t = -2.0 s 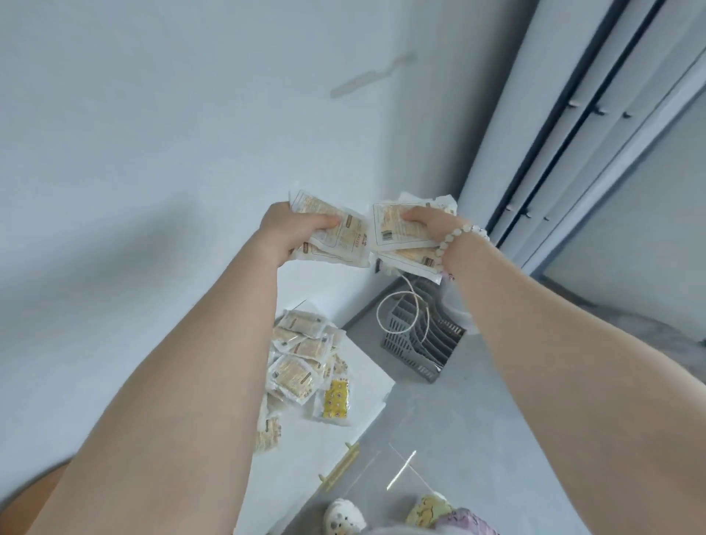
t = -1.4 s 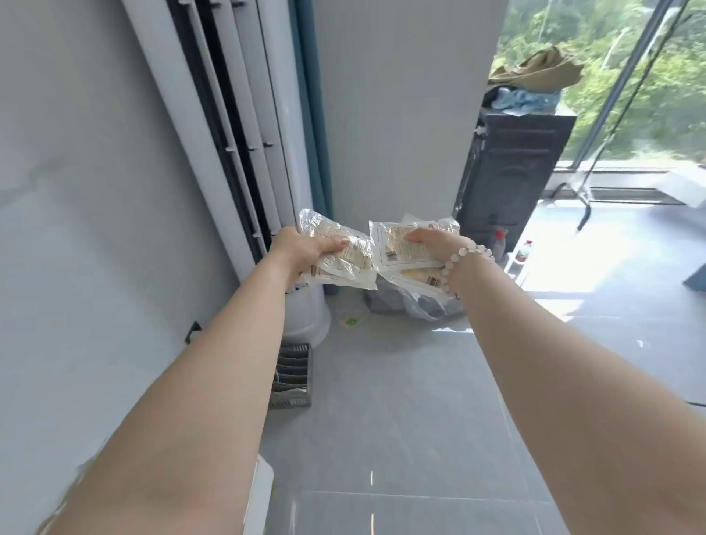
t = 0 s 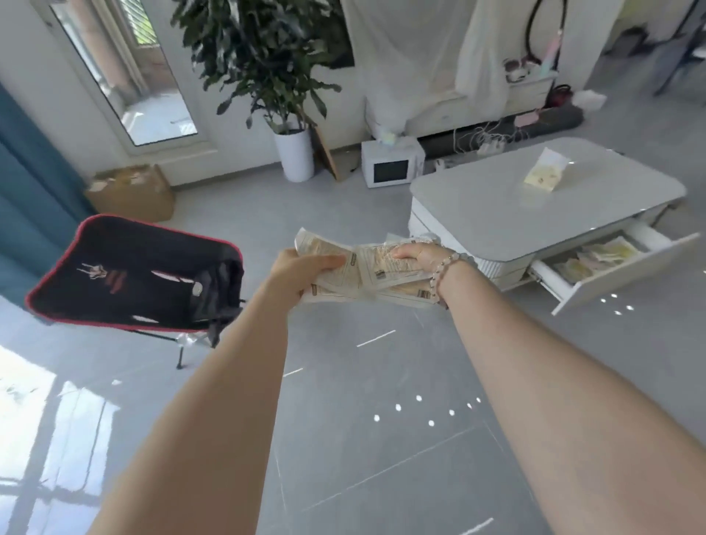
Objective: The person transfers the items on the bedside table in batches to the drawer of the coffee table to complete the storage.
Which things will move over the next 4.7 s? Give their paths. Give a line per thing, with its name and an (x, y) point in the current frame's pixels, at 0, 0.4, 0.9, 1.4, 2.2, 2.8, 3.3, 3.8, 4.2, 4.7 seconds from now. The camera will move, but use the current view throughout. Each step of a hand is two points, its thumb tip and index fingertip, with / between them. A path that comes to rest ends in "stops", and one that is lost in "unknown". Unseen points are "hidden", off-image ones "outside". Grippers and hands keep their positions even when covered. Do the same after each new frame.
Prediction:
bunch of white sachets: (331, 270) (465, 247) (614, 216) (663, 198) outside outside (644, 227) (585, 255) (562, 268) (556, 267)
bunch of white sachets: (397, 271) (532, 260) outside outside outside outside (677, 224) (604, 250) (581, 260) (574, 262)
left hand: (345, 258)/(329, 260) (480, 242)/(464, 238) (632, 215)/(611, 212) (678, 202)/(660, 199) outside outside (639, 232)/(633, 234) (583, 256)/(579, 260) (563, 269)/(557, 273) (558, 269)/(546, 274)
right hand: (385, 250)/(393, 258) (527, 240)/(527, 245) (684, 229)/(689, 237) outside outside outside (658, 224)/(664, 235) (597, 251)/(598, 253) (572, 261)/(573, 257) (570, 262)/(574, 257)

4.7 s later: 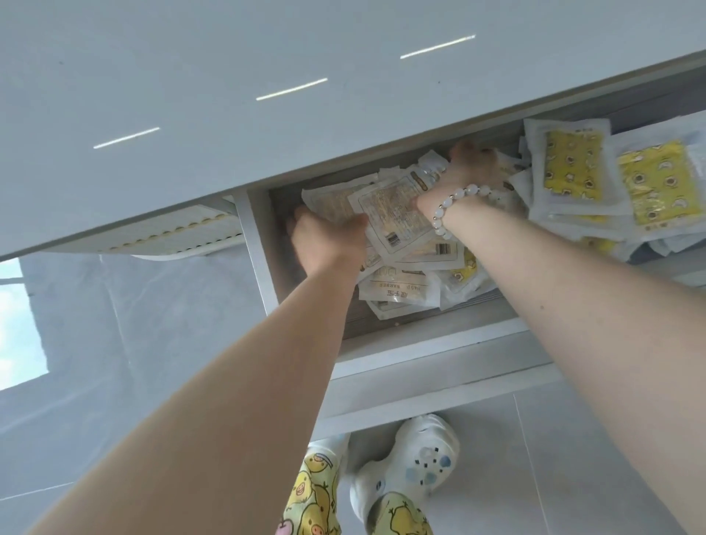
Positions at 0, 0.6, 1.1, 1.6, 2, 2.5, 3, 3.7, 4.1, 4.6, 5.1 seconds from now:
bunch of white sachets: (399, 215) (480, 186) (480, 186) hidden hidden hidden hidden hidden hidden hidden hidden
left hand: (364, 210)/(329, 214) (395, 283)/(350, 248) unknown
right hand: (423, 186)/(459, 156) (557, 185)/(573, 125) unknown

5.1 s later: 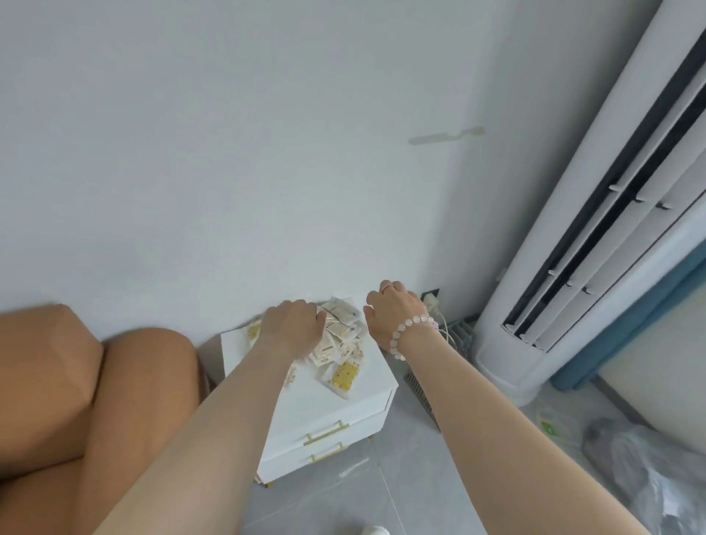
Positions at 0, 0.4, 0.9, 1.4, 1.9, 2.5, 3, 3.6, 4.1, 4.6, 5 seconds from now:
stack of white sachets with orange print: (275, 348) (275, 348) (275, 348) (275, 348) (269, 346) (270, 341) (276, 343) (283, 289) (344, 226) (454, 217) (580, 265)
stack of pale white sachets: (343, 312) (343, 312) (343, 312) (343, 312) (336, 315) (326, 313) (324, 313) (330, 280) (381, 227) (505, 220) (653, 305)
left hand: (319, 305)/(309, 320) (284, 291)/(276, 312) (273, 299)/(270, 319) (264, 334)/(254, 346) (279, 343)/(250, 358) (281, 342)/(247, 349) (286, 341)/(260, 349) (294, 285)/(265, 292) (355, 220)/(329, 225) (466, 213)/(439, 207) (613, 268)/(576, 254)
right hand: (367, 300)/(371, 297) (348, 287)/(348, 288) (334, 306)/(339, 308) (334, 331)/(349, 320) (324, 310)/(347, 316) (314, 321)/(330, 309) (313, 322)/(327, 313) (318, 273)/(337, 285) (372, 205)/(387, 230) (507, 189)/(508, 225) (669, 268)/(672, 307)

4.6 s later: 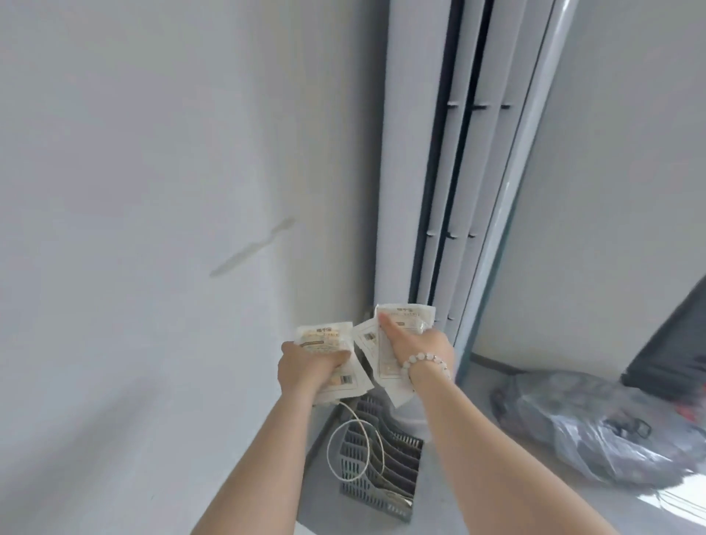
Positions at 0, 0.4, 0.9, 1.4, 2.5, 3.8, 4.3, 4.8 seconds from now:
stack of white sachets with orange print: (332, 359) (493, 359) outside hidden hidden hidden hidden hidden
stack of pale white sachets: (397, 344) (588, 384) outside hidden hidden hidden hidden hidden
left hand: (345, 349)/(305, 348) (530, 358)/(477, 342) outside unknown
right hand: (379, 307)/(399, 342) (577, 343)/(588, 369) outside unknown

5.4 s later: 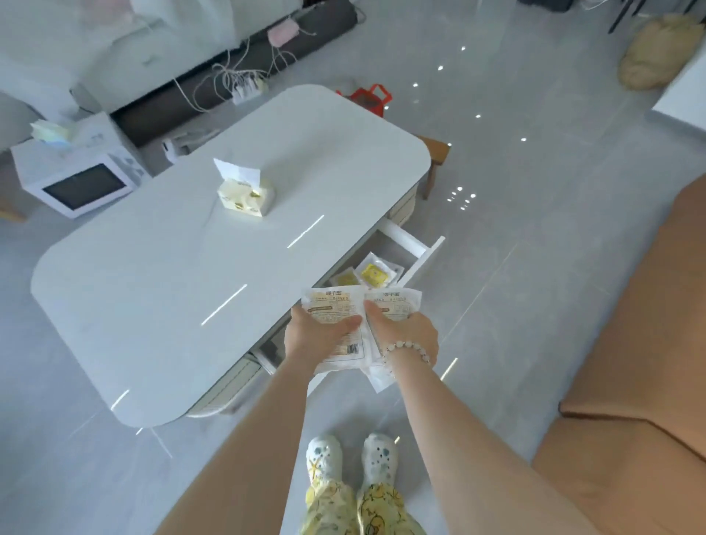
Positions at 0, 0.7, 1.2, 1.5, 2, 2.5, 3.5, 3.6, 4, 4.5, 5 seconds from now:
stack of white sachets with orange print: (335, 324) (299, 339) (306, 330) (312, 327) (313, 327) (313, 327) hidden hidden hidden hidden hidden
stack of pale white sachets: (389, 327) (324, 322) (321, 315) (328, 312) (331, 313) (331, 313) hidden hidden hidden hidden hidden
left hand: (358, 312)/(315, 310) (316, 334)/(295, 348) (314, 332)/(297, 335) (317, 336)/(299, 329) (321, 333)/(288, 330) (310, 328)/(299, 318) (152, 184)/(150, 192) (100, 193)/(97, 201) outside unknown
right hand: (371, 296)/(394, 322) (312, 318)/(333, 323) (323, 320)/(325, 316) (332, 319)/(338, 312) (340, 315)/(347, 295) (339, 293)/(345, 276) (164, 124)/(163, 115) (118, 133)/(120, 123) outside unknown

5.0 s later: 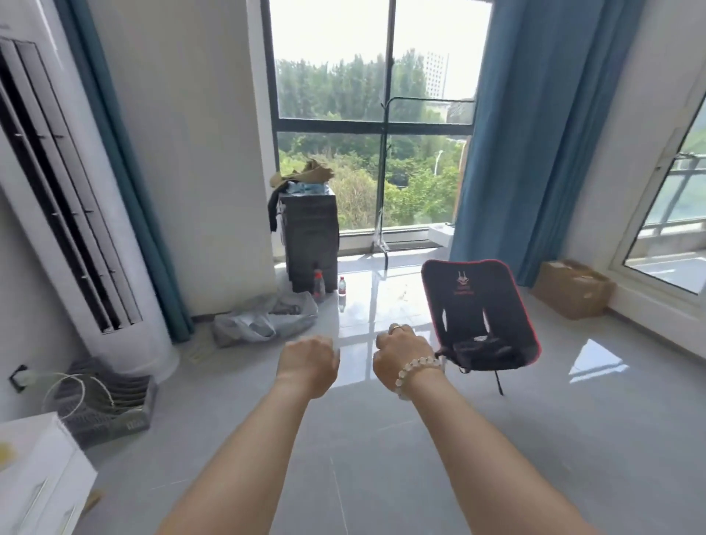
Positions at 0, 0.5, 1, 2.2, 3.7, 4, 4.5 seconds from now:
left hand: (334, 343)/(324, 346) (196, 302)/(187, 313) (96, 324)/(91, 340) outside outside outside outside
right hand: (384, 342)/(383, 336) (226, 292)/(226, 293) (124, 314)/(126, 320) outside outside outside outside

